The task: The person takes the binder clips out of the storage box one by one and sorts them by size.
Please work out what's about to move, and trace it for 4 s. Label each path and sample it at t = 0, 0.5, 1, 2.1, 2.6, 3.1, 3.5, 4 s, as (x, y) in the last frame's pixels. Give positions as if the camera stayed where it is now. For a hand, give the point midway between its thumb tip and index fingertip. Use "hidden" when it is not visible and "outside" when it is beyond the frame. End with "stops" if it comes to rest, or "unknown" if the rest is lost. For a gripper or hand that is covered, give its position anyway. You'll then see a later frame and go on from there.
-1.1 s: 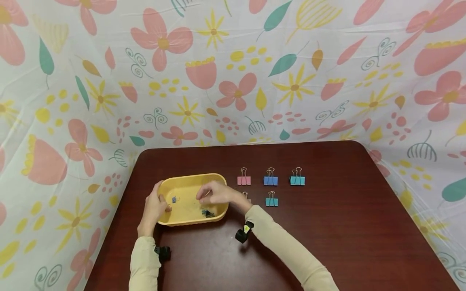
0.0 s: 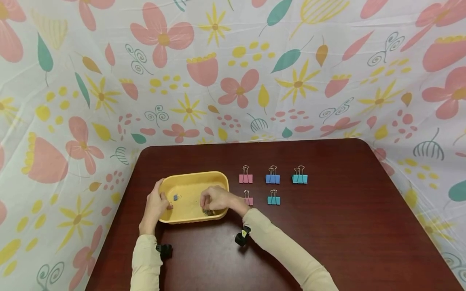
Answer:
medium blue binder clip: hidden (207, 199) (215, 191) (269, 185) (294, 192) (302, 198) stops
right hand: (212, 207) (211, 190) (219, 180) (274, 174) (298, 180) (308, 187) (311, 189) (313, 188)

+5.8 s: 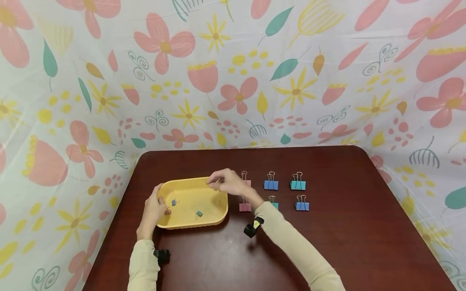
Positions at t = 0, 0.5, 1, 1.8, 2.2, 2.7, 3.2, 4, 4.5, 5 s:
small teal binder clip: (199, 214) (199, 214) hidden hidden (209, 189) (226, 182) (241, 190) (246, 224) stops
right hand: (216, 185) (201, 209) (203, 220) (202, 204) (213, 184) (232, 176) (247, 184) (252, 218) (251, 218) (230, 192)

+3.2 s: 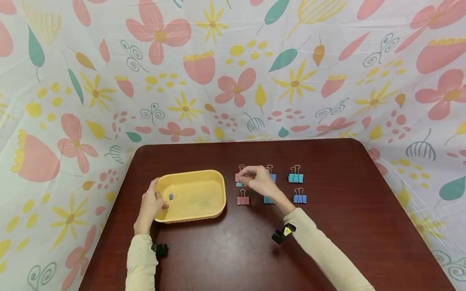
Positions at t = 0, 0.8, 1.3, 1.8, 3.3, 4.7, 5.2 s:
small teal binder clip: (239, 184) (244, 218) stops
small blue binder clip: (171, 196) (171, 196) (171, 196) (171, 196) hidden (207, 188) (232, 188)
right hand: (245, 179) (250, 212) (249, 212) (228, 187) (178, 198) (213, 184) (237, 182)

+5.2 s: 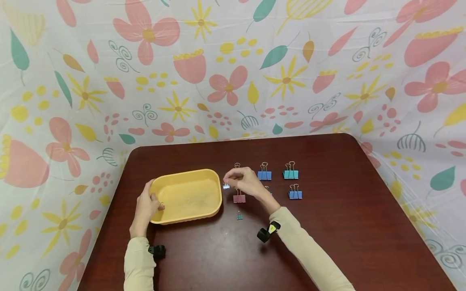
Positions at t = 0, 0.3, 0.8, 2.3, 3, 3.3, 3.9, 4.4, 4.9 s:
small blue binder clip: (226, 187) (238, 192) (255, 204) (267, 214) stops
right hand: (231, 181) (244, 187) (261, 199) (260, 189) (210, 179) (188, 188) (170, 205) (167, 211) (172, 203)

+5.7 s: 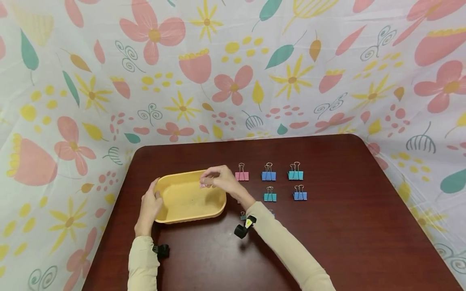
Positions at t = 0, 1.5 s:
small pink binder clip: (203, 185) (296, 210)
right hand: (208, 180) (301, 203)

